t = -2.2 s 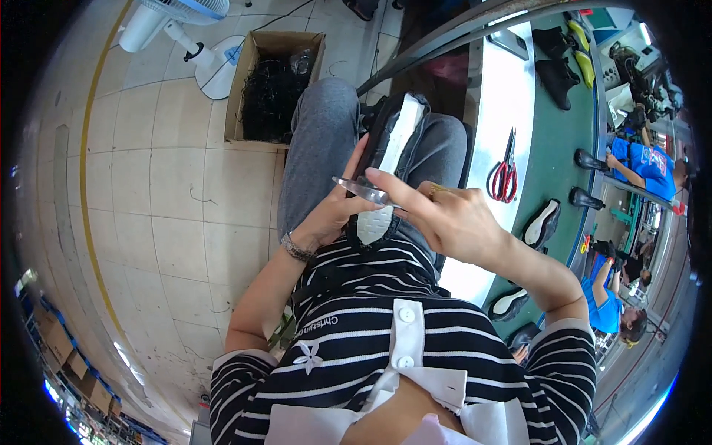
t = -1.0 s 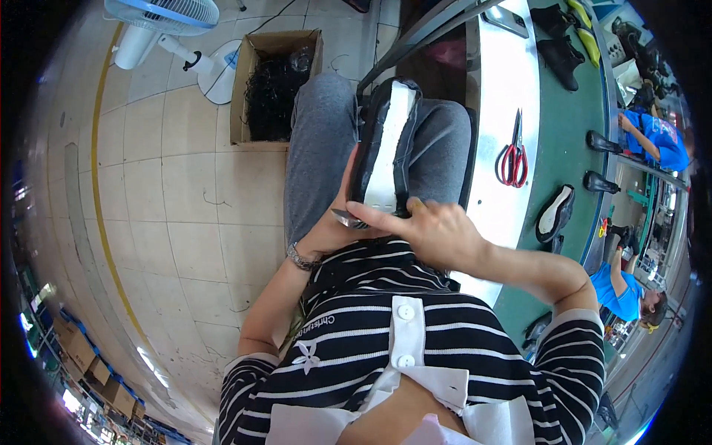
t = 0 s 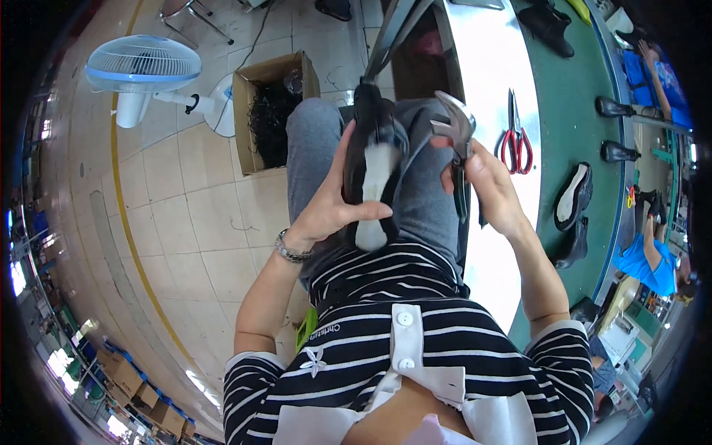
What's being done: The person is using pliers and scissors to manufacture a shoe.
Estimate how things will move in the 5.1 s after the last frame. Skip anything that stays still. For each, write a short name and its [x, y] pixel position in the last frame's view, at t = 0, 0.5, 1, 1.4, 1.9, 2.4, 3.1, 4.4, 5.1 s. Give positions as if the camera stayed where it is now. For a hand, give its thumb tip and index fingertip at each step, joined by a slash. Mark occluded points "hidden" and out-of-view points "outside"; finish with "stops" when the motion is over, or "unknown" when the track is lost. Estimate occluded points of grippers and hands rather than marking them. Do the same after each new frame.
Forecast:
black ankle boot with white insole: [374, 169] [393, 197] [389, 215] [383, 216] [412, 214] [491, 139] [575, 156] stops
black ankle boot with white insole: [547, 28] [547, 28] [547, 28] [547, 28] [547, 28] [547, 28] [578, 31] [405, 182] [366, 183]
green-handled lasting pliers: [461, 150] [441, 238] [432, 252] [441, 239] [510, 216] [510, 216] [510, 216] [497, 218] [475, 205]
left hand: [389, 212]/[354, 127] [386, 218]/[377, 152] [408, 195]/[382, 166] [354, 156]/[399, 175] [393, 118]/[438, 172] [375, 112]/[405, 120] [382, 113]/[402, 125] [392, 251]/[376, 162] [352, 162]/[355, 155]
right hand: [455, 162]/[439, 139] [435, 235]/[425, 248] [412, 258]/[440, 281] [429, 241]/[439, 255] [467, 221]/[484, 179] [499, 190]/[500, 174] [540, 31]/[554, 29] [495, 181]/[505, 162] [477, 204]/[468, 179]

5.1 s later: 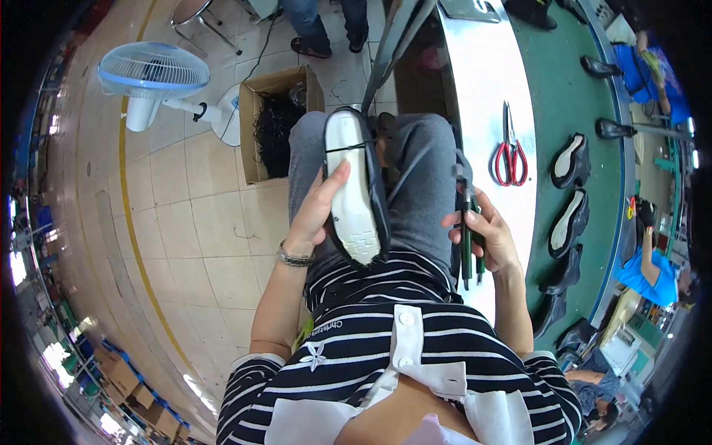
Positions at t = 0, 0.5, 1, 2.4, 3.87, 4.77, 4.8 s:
black ankle boot with white insole: [356, 187] [359, 176] [361, 175] [365, 190] [367, 195] [372, 187] [372, 187]
green-handled lasting pliers: [466, 211] [398, 156] [401, 160] [410, 118] [474, 143] [478, 132] [478, 130]
red-handled scissors: [510, 151] [510, 151] [510, 151] [510, 151] [402, 229] [524, 188] [524, 188]
left hand: [344, 168]/[350, 163] [353, 131]/[350, 110] [352, 133]/[355, 114] [346, 135]/[349, 114] [349, 163]/[348, 161] [317, 148]/[298, 119] [350, 166]/[344, 132]
right hand: [465, 209]/[459, 186] [393, 162]/[390, 135] [403, 176]/[393, 131] [411, 145]/[406, 97] [411, 232]/[403, 258] [480, 139]/[496, 131] [476, 134]/[492, 126]

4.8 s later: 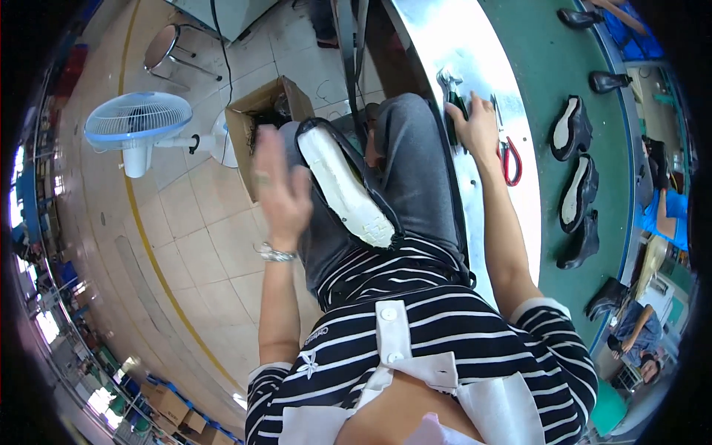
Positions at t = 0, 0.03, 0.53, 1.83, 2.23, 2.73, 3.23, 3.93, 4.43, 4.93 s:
black ankle boot with white insole: [348, 185] [348, 185] [366, 111] [371, 123] [372, 120] [367, 118] [368, 116] [365, 113] [369, 106] [360, 108]
green-handled lasting pliers: [454, 102] [453, 100] [485, 143] [426, 107] [443, 71] [427, 77] [408, 95] [388, 88] [359, 106] [347, 92]
left hand: [289, 160]/[265, 138] [321, 169]/[307, 140] [377, 90]/[370, 77] [382, 148]/[381, 107] [382, 146]/[382, 106] [382, 138]/[375, 99] [384, 134]/[377, 98] [382, 127]/[378, 111] [351, 136]/[337, 101] [342, 144]/[319, 107]
right hand: [458, 109]/[474, 97] [452, 104]/[468, 92] [478, 138]/[477, 122] [442, 129]/[422, 85] [431, 101]/[431, 57] [428, 101]/[428, 65] [417, 113]/[408, 69] [403, 119]/[388, 67] [385, 122]/[365, 72] [367, 130]/[351, 71]

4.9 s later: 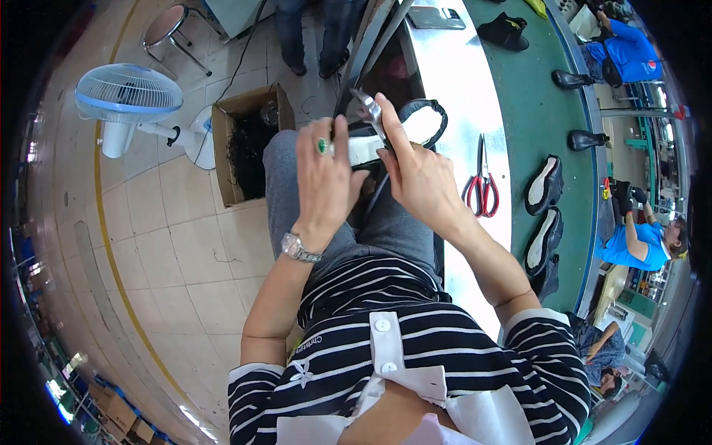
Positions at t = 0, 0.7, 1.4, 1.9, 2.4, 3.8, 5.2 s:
black ankle boot with white insole: [378, 138] [373, 153] [333, 203] stops
green-handled lasting pliers: [378, 122] [412, 105] [351, 220] [360, 235] [356, 226] [337, 205] [331, 217]
left hand: [355, 169]/[344, 129] [348, 181]/[344, 130] [310, 224]/[309, 219] [313, 224]/[323, 199] [328, 196]/[323, 168] [330, 215]/[316, 169] [338, 237]/[318, 185]
right hand: [386, 161]/[387, 102] [418, 132]/[414, 94] [374, 243]/[338, 202] [380, 246]/[339, 218] [381, 244]/[338, 199] [364, 219]/[326, 187] [360, 232]/[320, 197]

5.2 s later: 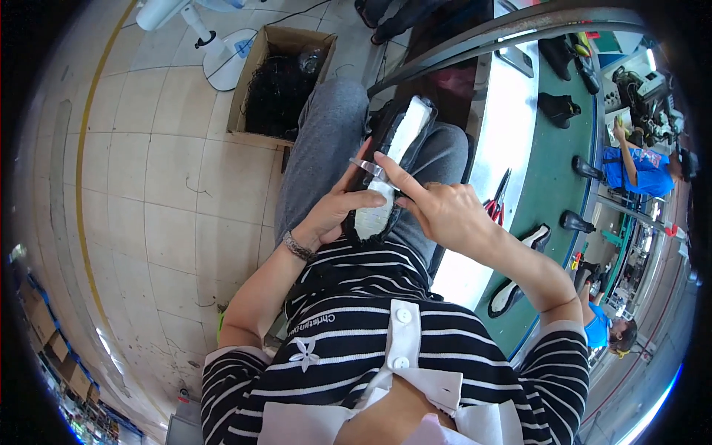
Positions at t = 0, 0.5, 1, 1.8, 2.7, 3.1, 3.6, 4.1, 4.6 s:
black ankle boot with white insole: [388, 169] [386, 169] [388, 172] [381, 175] [394, 199] [400, 212] [399, 220] [421, 191] [525, 201]
green-handled lasting pliers: [385, 178] [385, 183] [349, 264] [410, 125] [422, 259] [428, 263] [481, 204] [481, 210] [481, 210]
left hand: [382, 201]/[369, 143] [361, 191]/[358, 156] [381, 239]/[362, 157] [405, 164]/[388, 127] [405, 204]/[393, 155] [427, 205]/[403, 169] [409, 144]/[417, 191] [456, 131]/[479, 173] [393, 130]/[412, 149]
right hand: [404, 205]/[386, 154] [397, 215]/[382, 161] [388, 251]/[340, 243] [426, 148]/[416, 98] [417, 250]/[402, 269] [416, 259]/[429, 285] [475, 215]/[481, 206] [431, 249]/[450, 200] [525, 219]/[515, 223]

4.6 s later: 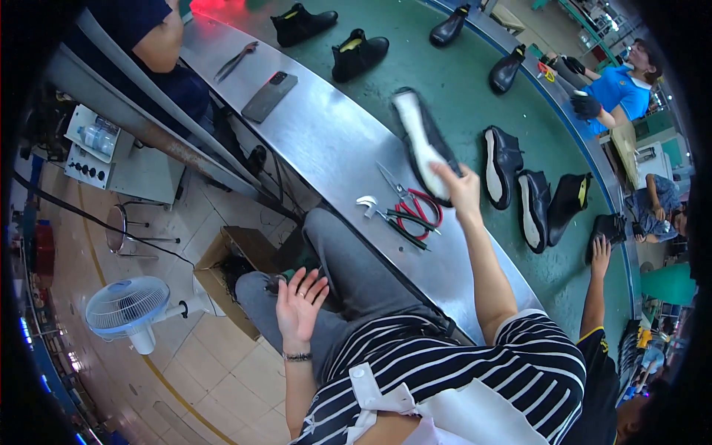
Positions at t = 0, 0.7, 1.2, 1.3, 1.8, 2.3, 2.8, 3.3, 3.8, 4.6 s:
black ankle boot with white insole: [426, 145] [468, 116] stops
black ankle boot with white insole: [358, 56] [361, 55] [377, 156] [362, 225] [305, 298] [291, 329] [298, 313] stops
green-handled lasting pliers: [398, 220] [398, 220] [398, 220] [395, 219] [380, 211] [399, 216] [298, 289] [296, 285] [251, 267] [251, 286]
left hand: [278, 282]/[303, 270] [274, 273]/[291, 264] [335, 288]/[300, 241] [364, 305]/[314, 235] [336, 345]/[296, 310] [278, 330]/[279, 316] [266, 298]/[251, 277] [256, 285]/[253, 270] [253, 283]/[250, 269] [255, 288]/[248, 270]
right hand: [435, 167]/[443, 170] [336, 68]/[350, 57] [373, 83]/[394, 105] [346, 145]/[377, 164] [364, 217]/[364, 192] [383, 210]/[378, 197] [292, 307]/[280, 270] [294, 302]/[275, 268] [270, 290]/[226, 259] [277, 290]/[236, 271]

